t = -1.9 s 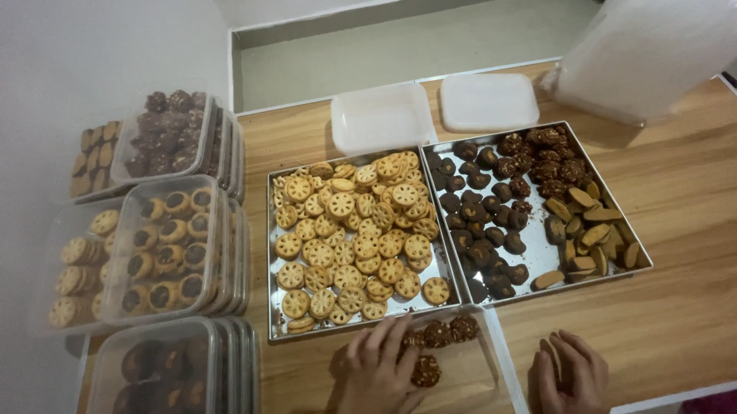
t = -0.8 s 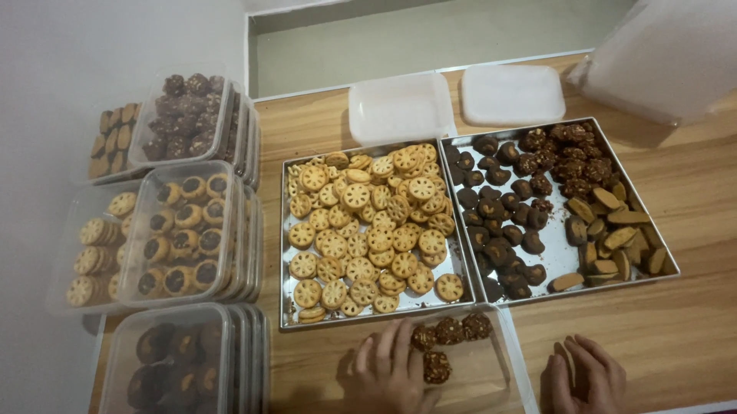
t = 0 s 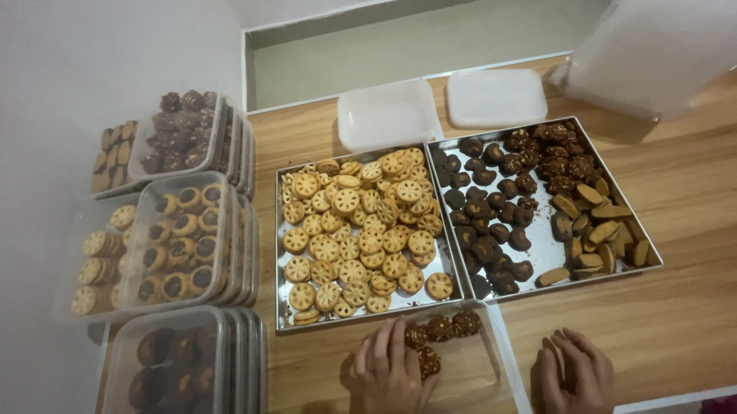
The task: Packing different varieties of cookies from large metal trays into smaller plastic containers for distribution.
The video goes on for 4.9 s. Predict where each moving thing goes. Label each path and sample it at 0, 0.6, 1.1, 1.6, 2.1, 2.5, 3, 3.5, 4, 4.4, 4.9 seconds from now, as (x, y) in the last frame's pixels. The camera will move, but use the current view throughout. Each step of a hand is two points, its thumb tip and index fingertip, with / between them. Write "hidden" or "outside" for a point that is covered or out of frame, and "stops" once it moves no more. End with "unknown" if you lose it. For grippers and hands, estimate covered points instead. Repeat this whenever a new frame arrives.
nutty chocolate cookie: (427, 362) (457, 365) (463, 356) (471, 366) hidden hidden hidden hidden hidden hidden hidden
nutty chocolate cookie: hidden hidden hidden hidden hidden hidden hidden hidden (463, 338) (442, 397) (435, 383)
left hand: (444, 376)/(409, 357) (465, 356)/(439, 351) (472, 378)/(451, 340) (461, 346)/(458, 341) (539, 258)/(521, 240) (541, 207)/(537, 175) (519, 186)/(528, 182) (518, 174)/(529, 169) (471, 341)/(472, 324) (431, 405)/(426, 391) (396, 411)/(397, 387)
right hand: (546, 345)/(552, 339) (549, 350)/(555, 339) (549, 350)/(553, 339) (553, 354)/(555, 346) (562, 358)/(564, 350) (562, 360)/(561, 353) (558, 356)/(558, 361) (546, 354)/(542, 363) (556, 366)/(552, 368) outside/(475, 388) (443, 404)/(442, 367)

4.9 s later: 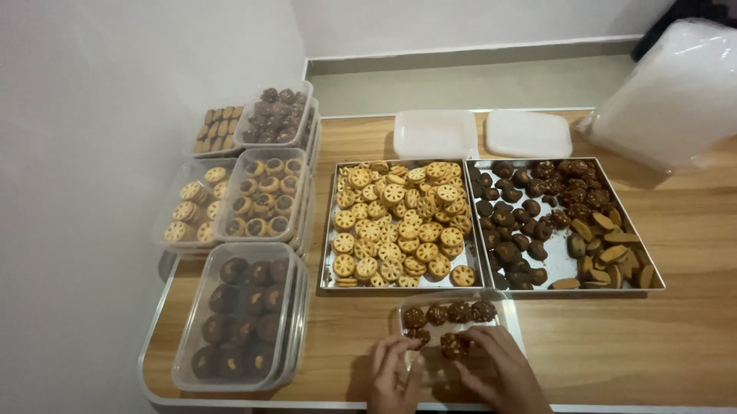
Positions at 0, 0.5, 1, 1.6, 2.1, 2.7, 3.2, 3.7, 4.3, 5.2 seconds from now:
clear plastic container: (453, 338) (452, 343) (456, 356) stops
nutty chocolate cookie: hidden hidden hidden hidden hidden hidden hidden (541, 187) (514, 302) (474, 349)
left hand: (418, 359)/(419, 345) (408, 366)/(415, 340) (405, 384)/(426, 362) (389, 354)/(384, 342) (382, 341)/(379, 333) (383, 345)/(382, 341) stops
right hand: (457, 367)/(461, 333) (443, 354)/(445, 329) (448, 364)/(454, 343) (550, 363)/(550, 339) (567, 353)/(571, 343) (586, 223)/(584, 216) (520, 192)/(538, 187) (541, 186)/(544, 183) (531, 302)/(521, 299) (498, 371)/(485, 344)

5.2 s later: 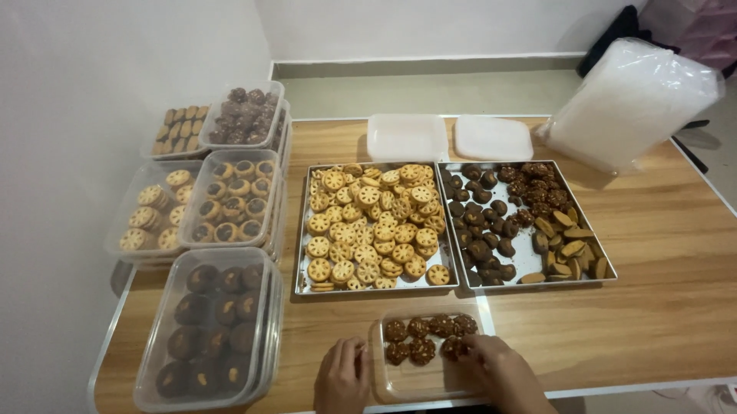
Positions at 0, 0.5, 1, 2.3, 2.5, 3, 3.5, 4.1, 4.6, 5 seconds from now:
nutty chocolate cookie: hidden hidden hidden hidden hidden (541, 226) (493, 330) (479, 342) (512, 283) (531, 203)
right hand: (476, 367)/(462, 342) (463, 364)/(453, 343) (453, 359)/(455, 340) (545, 226)/(535, 212) (531, 228)/(531, 215) (536, 218)/(534, 216) (495, 346)/(492, 326) (482, 353)/(480, 325) (510, 305)/(510, 285) (539, 214)/(534, 195)

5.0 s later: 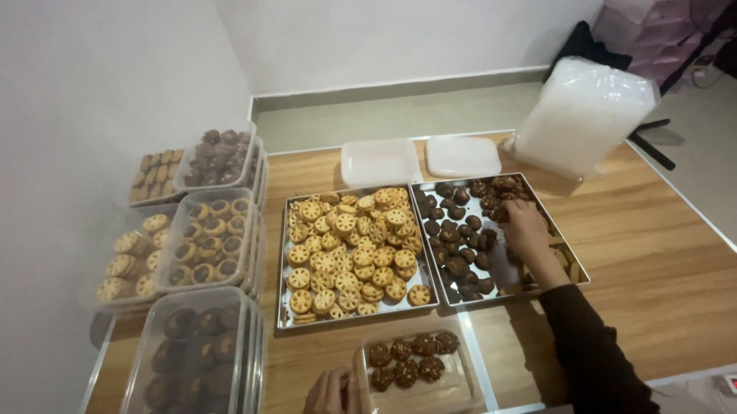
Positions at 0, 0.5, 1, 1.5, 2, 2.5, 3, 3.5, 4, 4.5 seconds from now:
nutty chocolate cookie: hidden hidden hidden (485, 277) (459, 363) (457, 359) (459, 365) (459, 363) stops
right hand: (511, 223)/(504, 205) (512, 208)/(504, 207) (494, 196)/(496, 196) (484, 274)/(477, 269) (464, 367)/(452, 360) (464, 354)/(454, 343) (469, 375)/(456, 349) (472, 369)/(459, 345) (452, 371)/(450, 346) (446, 374)/(448, 350)

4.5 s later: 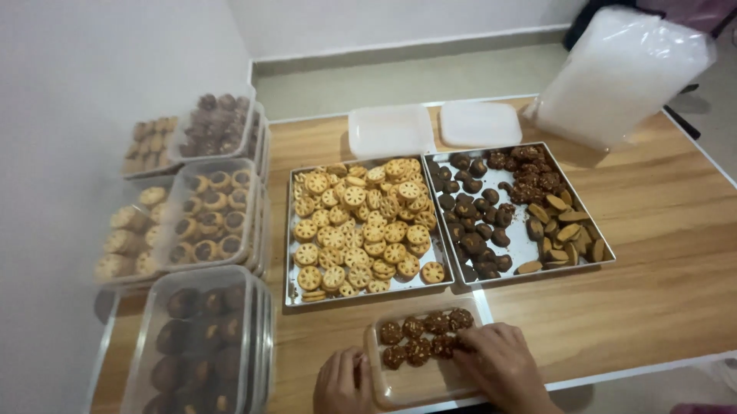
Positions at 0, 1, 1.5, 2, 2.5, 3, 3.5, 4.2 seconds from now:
right hand: (456, 356)/(460, 334) (518, 317)/(518, 308) (519, 318)/(521, 310) (522, 318)/(519, 311) (521, 318)/(517, 311) (514, 318)/(510, 312) (515, 316)/(511, 309) (540, 291)/(542, 280)

